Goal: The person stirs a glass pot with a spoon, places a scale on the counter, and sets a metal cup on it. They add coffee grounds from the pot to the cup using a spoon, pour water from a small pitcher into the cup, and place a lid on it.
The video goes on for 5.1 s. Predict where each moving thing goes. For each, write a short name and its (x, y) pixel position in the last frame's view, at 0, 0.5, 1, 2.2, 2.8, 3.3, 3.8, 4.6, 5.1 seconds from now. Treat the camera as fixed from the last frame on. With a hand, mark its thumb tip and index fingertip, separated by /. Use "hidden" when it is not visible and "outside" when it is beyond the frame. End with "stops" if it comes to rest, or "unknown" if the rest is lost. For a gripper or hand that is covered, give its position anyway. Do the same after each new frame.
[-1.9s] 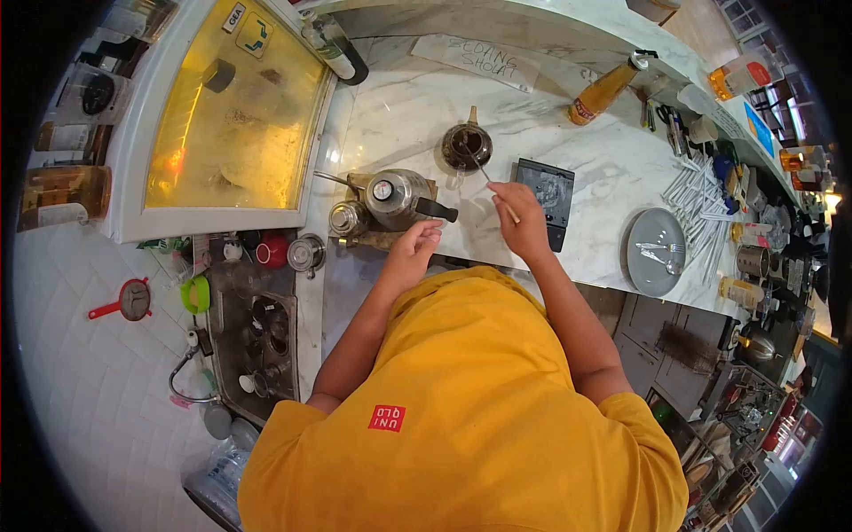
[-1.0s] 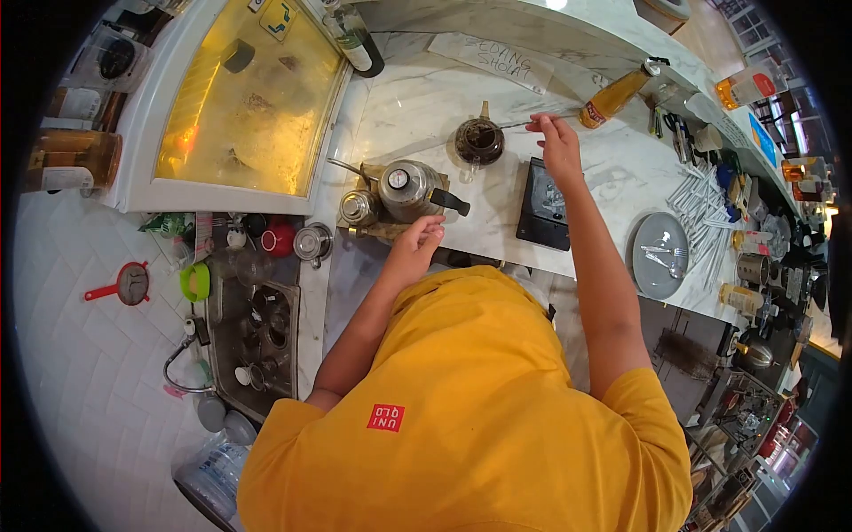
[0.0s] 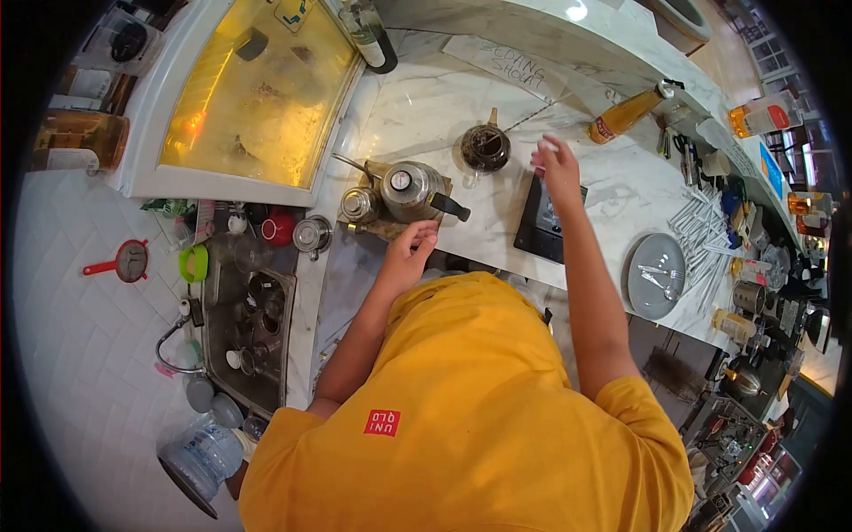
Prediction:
left hand: (434, 238)/(435, 225) (425, 260)/(422, 248) (359, 233)/(330, 213) (365, 221)/(345, 191) (364, 220)/(344, 190) (364, 220)/(345, 190) (367, 216)/(345, 191) (372, 218)/(345, 191) (363, 246)/(338, 215)
right hand: (540, 143)/(541, 138) (481, 234)/(480, 223) (440, 212)/(448, 193) (431, 216)/(446, 211) (427, 224)/(440, 224) (425, 224)/(440, 226) (424, 226)/(441, 224) (429, 231)/(448, 218) (475, 259)/(490, 246)

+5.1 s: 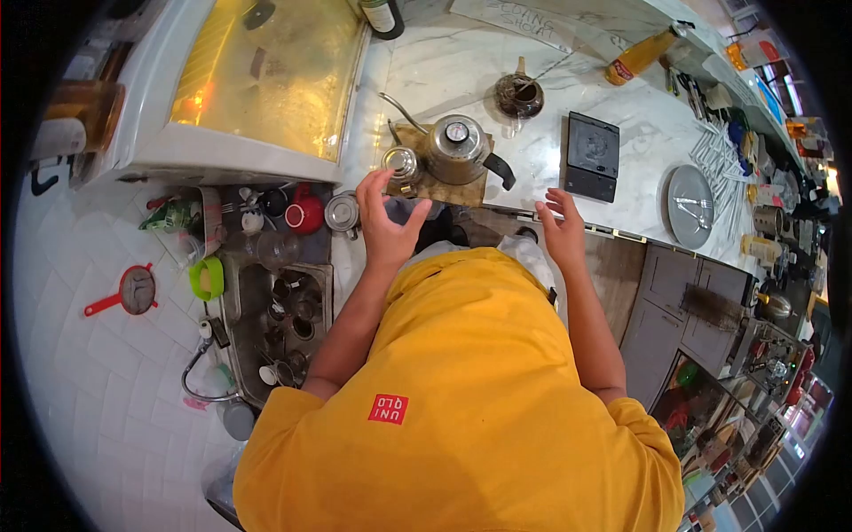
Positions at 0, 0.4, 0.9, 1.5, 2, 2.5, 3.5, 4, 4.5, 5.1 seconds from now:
black digital scale: (591, 157) (591, 157) (595, 158) (600, 173) (598, 177) stops
left hand: (426, 203)/(393, 171) (546, 216)/(543, 187) (594, 171)/(570, 149) (600, 186)/(576, 167) (591, 185)/(571, 171) (587, 207)/(572, 190) (468, 319)/(451, 301) (394, 336)/(381, 326) (341, 351)/(332, 344) (307, 351)/(300, 342)
right hand: (538, 204)/(548, 190) (622, 193)/(627, 184) (619, 180)/(615, 170) (625, 198)/(619, 182) (625, 207)/(617, 188) (646, 202)/(638, 191) (524, 259)/(516, 247) (425, 263)/(418, 248) (290, 275)/(269, 235) (277, 282)/(251, 246)

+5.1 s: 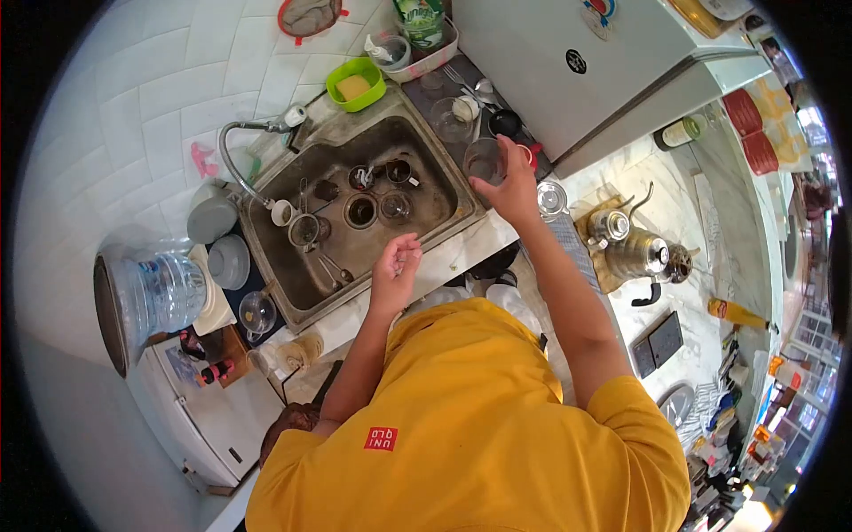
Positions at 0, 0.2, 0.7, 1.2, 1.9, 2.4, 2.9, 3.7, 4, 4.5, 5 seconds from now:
clear drinking glass: (485, 161) (512, 196) (594, 323) (648, 387) (678, 351) stops
left hand: (417, 253)/(414, 237) (419, 251)/(418, 237) (514, 286)/(516, 270) (616, 351)/(620, 339) (652, 355)/(653, 343) (669, 340)/(671, 329) (669, 343)/(672, 332) (638, 362)/(641, 349) (619, 334)/(621, 320) (512, 249)/(514, 236) (485, 245)/(487, 233)
right hand: (475, 180)/(501, 136) (497, 216)/(535, 172) (588, 338)/(633, 324) (649, 399)/(676, 396) (680, 367)/(703, 359) (678, 362)/(702, 353) (679, 375)/(709, 372) (658, 390)/(669, 382) (649, 364)/(660, 355) (586, 270)/(601, 255) (551, 216)/(555, 175)

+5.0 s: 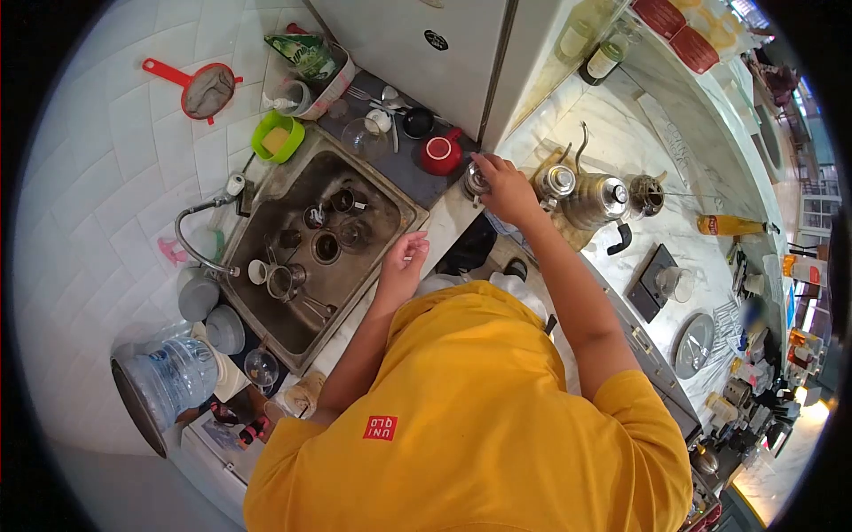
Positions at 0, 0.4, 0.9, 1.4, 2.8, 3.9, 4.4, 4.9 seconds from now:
metal filter cup with handle: (478, 180) (478, 180) (481, 180) (467, 210) (689, 289) (706, 302) (692, 292) (690, 289)
small round metal lid: (481, 172) (503, 181) (524, 229) (542, 240) (674, 328) (672, 318) (679, 323) (680, 322)
left hand: (427, 248)/(426, 234) (447, 228)/(444, 216) (476, 198)/(478, 207) (449, 223)/(447, 231) (684, 290)/(674, 291) (697, 308)/(698, 283) (690, 295)/(693, 271) (661, 318)/(662, 302)
right hand: (486, 196)/(475, 155) (501, 200)/(509, 160) (514, 247)/(536, 208) (528, 258)/(555, 222) (671, 337)/(682, 330) (663, 325)/(679, 317) (671, 332)/(692, 324) (677, 348)/(689, 335)

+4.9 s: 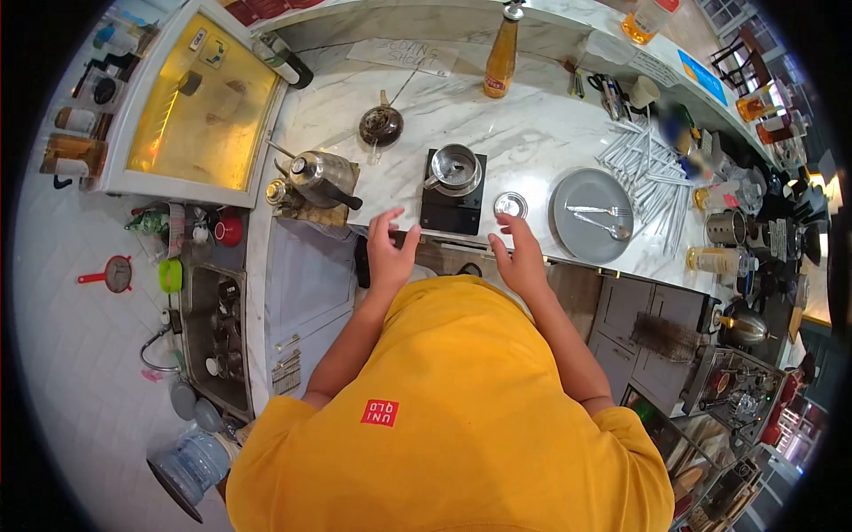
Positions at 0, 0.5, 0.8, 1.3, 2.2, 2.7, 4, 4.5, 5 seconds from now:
long metal bar spoon: (405, 85) (405, 85) (405, 85) (405, 85) (482, 166) (524, 207) (571, 173) (521, 202) (539, 223)
glass teapot of coffee grounds: (381, 126) (381, 126) (381, 126) (380, 129) (386, 157) (422, 165) (395, 176) (397, 184) (422, 165)
left hand: (417, 228)/(404, 213) (377, 207)/(377, 194) (379, 150)/(374, 150) (381, 139)/(386, 149) (355, 188)/(363, 197) (378, 198)/(386, 204) (369, 213)/(376, 214) (371, 219)/(378, 220) (384, 200)/(395, 209)
right hand: (491, 241)/(499, 216) (405, 220)/(404, 198) (395, 219)/(403, 196) (404, 207)/(416, 180) (422, 143)/(421, 142) (466, 181)/(461, 177) (580, 161)/(558, 161) (506, 193)/(495, 182) (528, 210)/(511, 206)

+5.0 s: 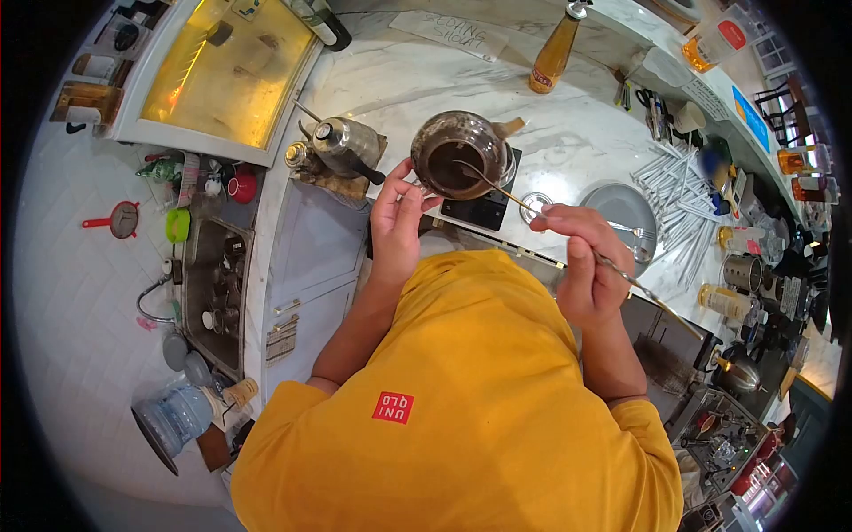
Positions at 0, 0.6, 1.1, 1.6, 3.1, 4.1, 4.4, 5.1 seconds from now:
long metal bar spoon: (566, 233) (533, 210) (554, 215) (548, 216) (525, 202) (536, 227) (536, 228) (544, 229)
glass teapot of coffee grounds: (458, 154) (454, 132) (438, 118) (421, 114) (435, 105) stops
left hand: (412, 186)/(422, 196) (398, 152)/(406, 161) (393, 129)/(400, 138) (378, 124)/(385, 133) (379, 114)/(388, 124) (392, 116)/(398, 124) stops
right hand: (569, 232)/(552, 224) (514, 177)/(494, 170) (553, 198)/(526, 181) (525, 189)/(514, 185) (488, 160)/(468, 148) (510, 199)/(503, 187) (512, 203)/(504, 189) (525, 214)/(518, 198)

